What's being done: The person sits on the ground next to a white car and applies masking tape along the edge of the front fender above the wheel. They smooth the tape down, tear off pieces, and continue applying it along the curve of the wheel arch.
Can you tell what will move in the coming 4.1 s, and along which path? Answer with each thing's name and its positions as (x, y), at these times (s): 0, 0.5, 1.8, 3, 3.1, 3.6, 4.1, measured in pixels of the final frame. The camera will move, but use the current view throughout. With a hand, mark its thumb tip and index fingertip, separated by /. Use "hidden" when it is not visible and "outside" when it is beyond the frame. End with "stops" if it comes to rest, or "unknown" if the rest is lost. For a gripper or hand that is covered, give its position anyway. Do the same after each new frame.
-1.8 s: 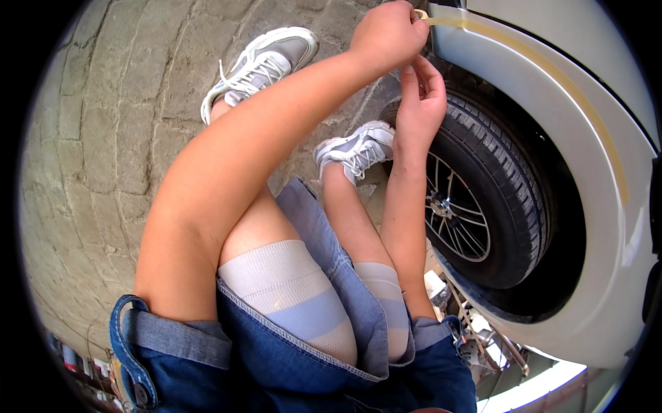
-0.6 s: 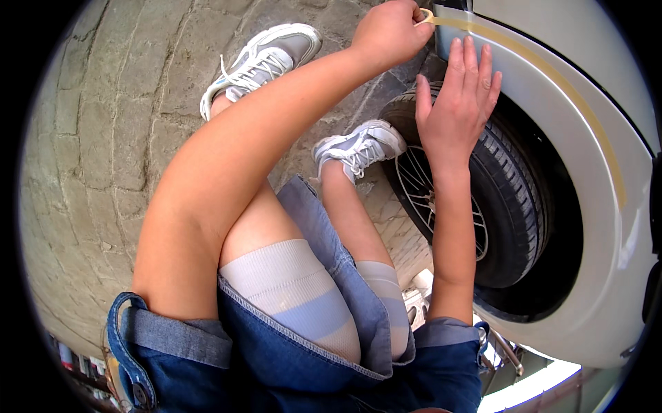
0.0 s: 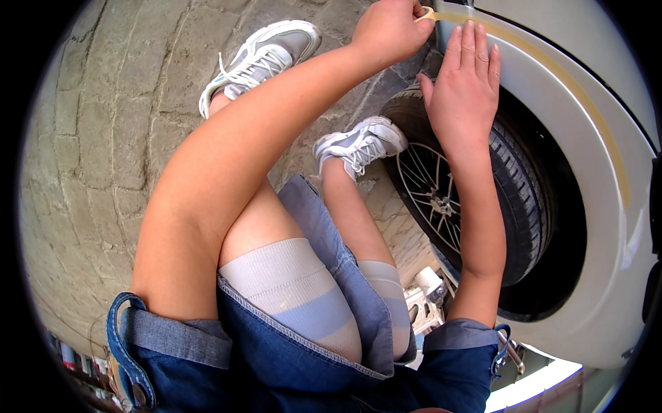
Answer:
roll of yellow masking tape: (426, 13) (428, 15) hidden hidden hidden (450, 21) hidden
left hand: (429, 18)/(413, 20) (429, 17)/(418, 3) (459, 15)/(441, 8) (462, 17)/(448, 20) (463, 15)/(447, 19) (463, 13)/(441, 22) (464, 20)/(445, 19)
right hand: (424, 70)/(458, 26) (422, 68)/(460, 28) (356, 163)/(353, 156) (354, 153)/(348, 148) stops

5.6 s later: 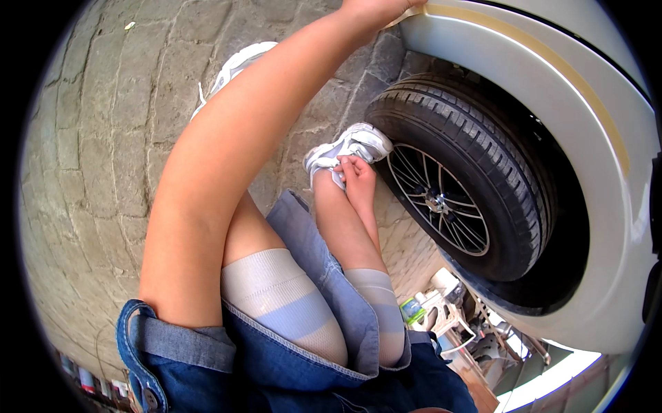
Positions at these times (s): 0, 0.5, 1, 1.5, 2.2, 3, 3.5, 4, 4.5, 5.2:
roll of yellow masking tape: (408, 13) hidden hidden hidden (360, 39) (357, 28) (362, 30) (356, 26) (359, 27) (363, 17)
left hand: (419, 2)/(402, 18) (419, 5)/(404, 21) (420, 6)/(407, 19) (426, 18)/(419, 18) (428, 20)/(426, 19) (426, 20)/(421, 19) (428, 16)/(423, 13) (423, 13)/(423, 10) (428, 16)/(428, 12) (426, 14)/(426, 7)
right hand: (343, 159)/(337, 160) (344, 158)/(337, 159) (353, 155)/(355, 148) (445, 13)/outside (433, 1)/outside outside outside outside (444, 1)/outside outside

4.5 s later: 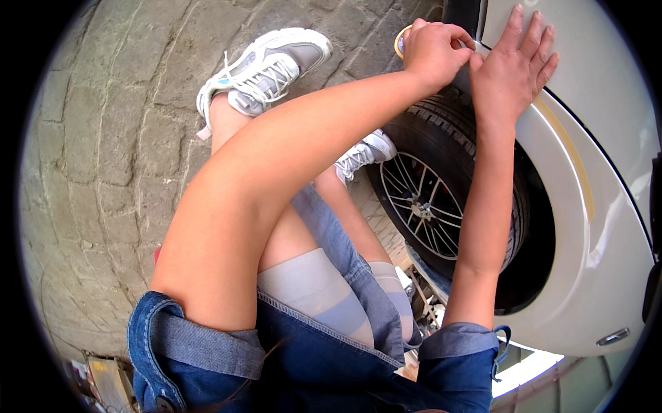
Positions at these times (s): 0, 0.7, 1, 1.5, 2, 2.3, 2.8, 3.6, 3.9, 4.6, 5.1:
roll of yellow masking tape: (402, 41) (407, 33) (405, 30) (409, 41) (412, 52) (403, 70) hidden hidden hidden hidden hidden
left hand: (467, 54)/(468, 50) (464, 50)/(465, 44) (465, 49)/(466, 43) (468, 58)/(465, 50) (475, 60)/(466, 57) (462, 68)/(458, 68) (453, 86)/(438, 71) (430, 110)/(430, 105) (415, 121)/(416, 112) (424, 150)/(420, 143) (468, 362)/(474, 358)

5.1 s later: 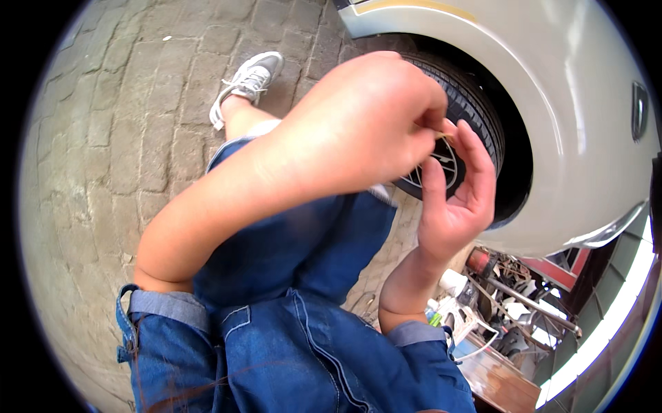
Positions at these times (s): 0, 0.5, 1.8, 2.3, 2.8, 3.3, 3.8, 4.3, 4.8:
left hand: (418, 135)/(418, 125) (378, 308)/(384, 304) (350, 318)/(350, 309) (357, 322)/(355, 317) (364, 322)/(360, 315) (370, 319)/(359, 306) (359, 312)/(352, 303) (363, 312)/(354, 303) (363, 311)/(358, 303)
right hand: (421, 157)/(459, 127) (393, 305)/(409, 301) (366, 312)/(373, 311) (367, 314)/(377, 316) (367, 316)/(378, 310) (372, 310)/(381, 300) (375, 310)/(397, 284) (375, 305)/(377, 297) (375, 308)/(373, 302)

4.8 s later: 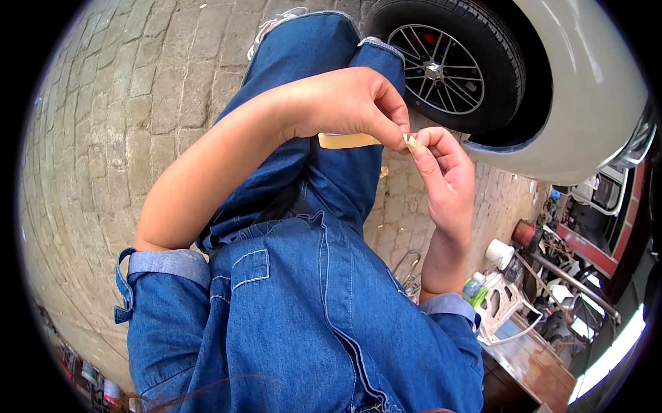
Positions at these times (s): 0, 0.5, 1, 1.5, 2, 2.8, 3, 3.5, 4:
roll of yellow masking tape: (350, 139) (348, 135) (358, 142) (353, 143) (350, 138) (365, 136) (369, 136) (378, 135) hidden
small torn piece of masking tape: hidden hidden hidden hidden hidden (407, 127) (452, 99) (410, 126) hidden
left hand: (400, 148)/(394, 145) (397, 144)/(390, 141) (407, 142)/(407, 140) (400, 144)/(398, 143) (397, 139)/(396, 133) (391, 132)/(410, 109) (387, 146)/(432, 80) (384, 143)/(415, 93) (391, 142)/(415, 98)
right hand: (414, 148)/(412, 147) (414, 141)/(421, 139) (422, 141)/(428, 139) (416, 141)/(423, 140) (420, 136)/(425, 134) (402, 145)/(428, 122) (402, 144)/(434, 107) (411, 152)/(418, 135) (373, 147)/(409, 124)

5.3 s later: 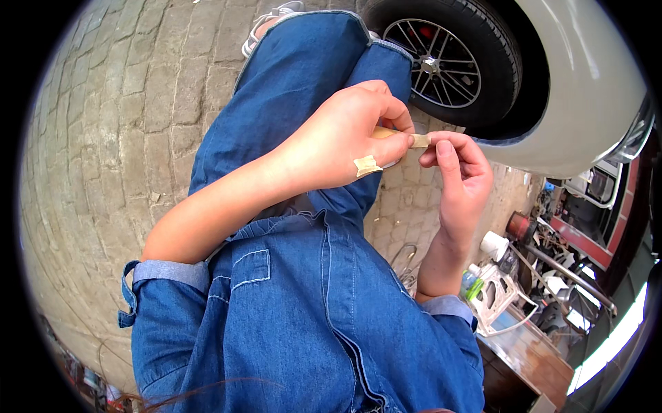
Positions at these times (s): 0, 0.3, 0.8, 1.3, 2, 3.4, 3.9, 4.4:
small torn piece of masking tape: (366, 165) (365, 175) (363, 184) (366, 188) (363, 173) (361, 172) (367, 161) (364, 152)
left hand: (403, 142)/(399, 136) (392, 141)/(394, 137) (389, 143)/(392, 135) (405, 158)/(404, 153) (408, 159)/(413, 156) (403, 154)/(403, 145) (406, 161)/(406, 157) (407, 152)/(405, 145)
right hand: (440, 140)/(434, 129) (416, 153)/(423, 126) (416, 151)/(420, 143) (420, 158)/(433, 156) (427, 159)/(442, 154) (421, 163)/(429, 155) (425, 167)/(435, 162) (424, 158)/(434, 149)

